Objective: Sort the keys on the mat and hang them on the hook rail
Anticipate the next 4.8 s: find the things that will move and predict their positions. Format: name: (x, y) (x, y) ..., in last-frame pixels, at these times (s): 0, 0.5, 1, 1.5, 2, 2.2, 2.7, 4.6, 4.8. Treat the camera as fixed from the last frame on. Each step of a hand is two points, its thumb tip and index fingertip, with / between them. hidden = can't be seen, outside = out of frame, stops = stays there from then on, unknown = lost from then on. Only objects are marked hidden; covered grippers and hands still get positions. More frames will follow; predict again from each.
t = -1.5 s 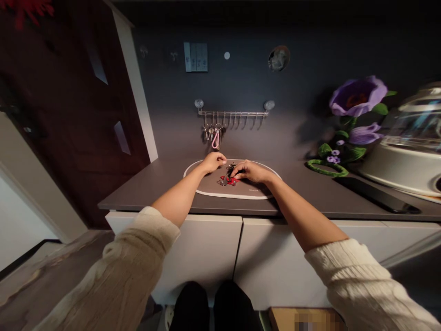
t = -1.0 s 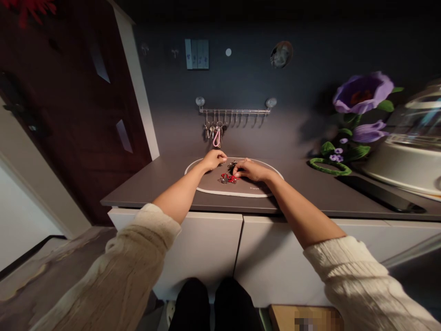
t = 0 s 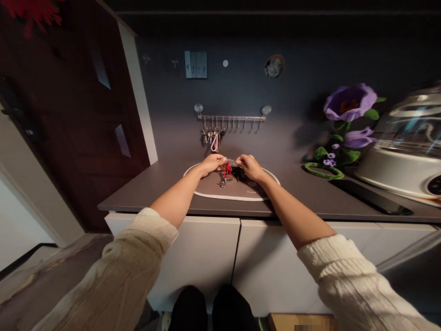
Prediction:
keys with red strap: (227, 169) (231, 165) (227, 161) (222, 161) (225, 163) (226, 165) (231, 156) (227, 138) (227, 138)
left hand: (228, 159)/(228, 163) (232, 166)/(231, 166) (226, 154)/(225, 155) (222, 145)/(221, 146) (229, 149)/(227, 147) (229, 150)/(227, 147) (221, 145)/(222, 146) (223, 155)/(223, 156) (225, 162)/(224, 160)
right hand: (237, 161)/(236, 164) (241, 155)/(240, 159) (241, 155)/(240, 158) (232, 163)/(232, 162) (227, 158)/(225, 156) (225, 158)/(224, 161) (228, 150)/(230, 156) (230, 141)/(228, 140) (230, 147)/(228, 145)

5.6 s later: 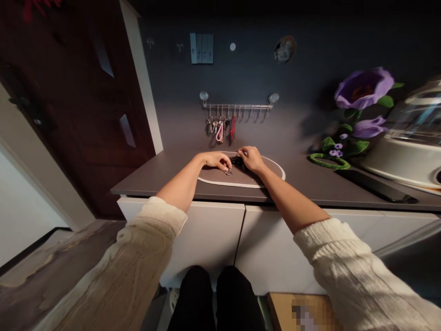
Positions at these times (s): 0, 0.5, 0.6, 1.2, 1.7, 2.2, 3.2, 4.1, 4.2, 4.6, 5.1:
small silver keys: (229, 172) (231, 170) (231, 169) (231, 153) (232, 154) (235, 148) (242, 148) (243, 124) (243, 123) (240, 123) (238, 124)
left hand: (226, 171)/(231, 166) (228, 170)/(228, 168) (228, 169)/(228, 167) (230, 150)/(225, 156) (232, 151)/(228, 155) (232, 151)/(229, 150) (230, 150)/(229, 153) (229, 151)/(228, 156) stops
right hand: (239, 151)/(236, 154) (238, 150)/(236, 154) (237, 151)/(236, 155) (235, 151)/(233, 151) (236, 154)/(234, 154) (241, 146)/(239, 148) (244, 141)/(244, 144) (244, 114)/(244, 119) (244, 113)/(243, 118) (243, 114)/(240, 120) (243, 116)/(240, 119)

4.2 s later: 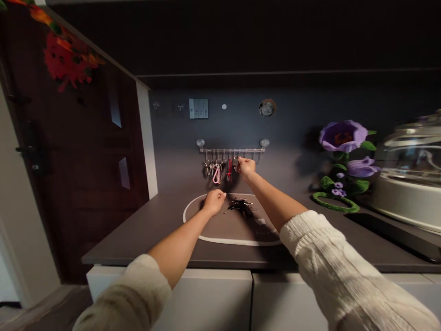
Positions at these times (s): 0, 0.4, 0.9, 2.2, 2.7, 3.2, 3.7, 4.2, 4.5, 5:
left hand: (226, 194)/(225, 200) (226, 194)/(225, 200) (226, 193)/(226, 199) (227, 194)/(227, 199) (228, 195)/(228, 198) (227, 196)/(229, 198) (227, 196)/(228, 199) (229, 195)/(231, 197) (231, 193)/(233, 195) (231, 187)/(233, 191)
right hand: (237, 156)/(237, 161) (236, 156)/(234, 161) (237, 158)/(234, 160) (239, 162)/(239, 164) (241, 184)/(240, 185) (243, 199)/(240, 200) (243, 198)/(243, 202) (240, 192)/(241, 195) (238, 189)/(239, 190) (235, 187)/(236, 189)

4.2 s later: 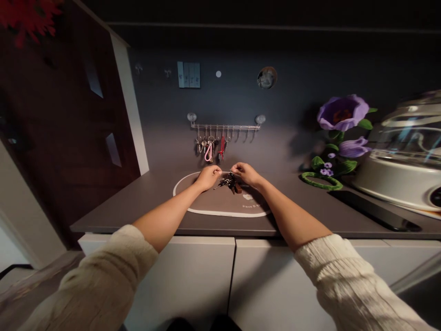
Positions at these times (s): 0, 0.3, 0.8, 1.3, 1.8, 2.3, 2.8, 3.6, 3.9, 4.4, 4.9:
small black-headed key: (230, 177) (227, 174) (224, 170) (224, 168) (230, 154) (233, 142) stops
left hand: (220, 173)/(222, 174) (223, 171)/(225, 172) (223, 165)/(225, 168) (222, 163)/(224, 167) (221, 164)/(223, 168) (219, 164)/(220, 170) (219, 165)/(220, 171) (217, 165)/(219, 170) (217, 167)/(219, 170) (218, 172)/(220, 173) (220, 174)/(221, 176)
right hand: (232, 170)/(233, 173) (230, 166)/(231, 167) (226, 164)/(228, 166) (226, 163)/(228, 165) (231, 150)/(233, 153) (234, 135)/(235, 138) (235, 140)/(235, 140) (236, 144)/(236, 145) (239, 152)/(239, 152) (232, 173)/(232, 175) (230, 181)/(229, 180)

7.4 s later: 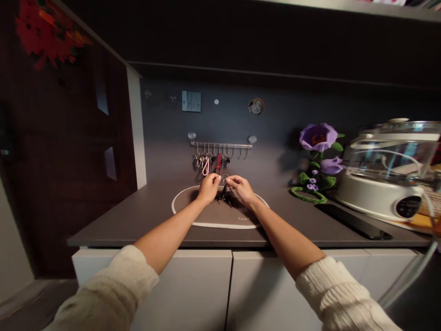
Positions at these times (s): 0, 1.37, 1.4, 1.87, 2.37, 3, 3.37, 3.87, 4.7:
keys with rounded black fob: (225, 187) (234, 165) stops
large dark key bunch: hidden (223, 196) (223, 196) (223, 196) (223, 196) (223, 196) (222, 196) (224, 191) (225, 186)
left hand: (220, 177)/(221, 181) (217, 181)/(218, 186) (217, 181)/(218, 186) (216, 181)/(218, 186) (217, 183)/(218, 185) (216, 189)/(218, 190) (216, 188)/(218, 189) (221, 188)/(222, 189) (220, 182)/(221, 184)
right hand: (227, 179)/(227, 181) (236, 158)/(236, 157) (236, 158)/(236, 158) (235, 157)/(234, 161) unknown

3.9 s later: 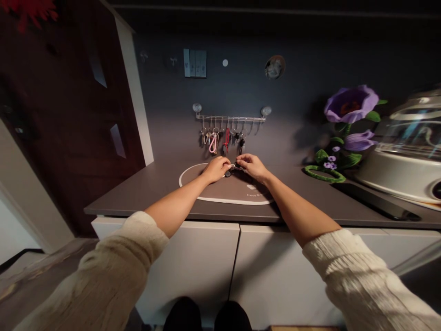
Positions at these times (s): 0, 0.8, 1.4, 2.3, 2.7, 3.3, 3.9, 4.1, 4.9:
large dark key bunch: (233, 168) (235, 163) (231, 163) (231, 167) (237, 163) (255, 145) stops
left hand: (230, 166)/(231, 166) (229, 159)/(230, 161) (224, 153)/(225, 157) (227, 154)/(228, 157) (226, 156)/(228, 157) (228, 161)/(229, 164) stops
right hand: (237, 161)/(237, 160) (241, 151)/(241, 150) (235, 160)/(234, 158) (233, 157)/(234, 157) (240, 151)/(240, 153) (257, 130)/(258, 134) (257, 127)/(257, 128) (255, 128)/(256, 130) (257, 133)/(257, 135)

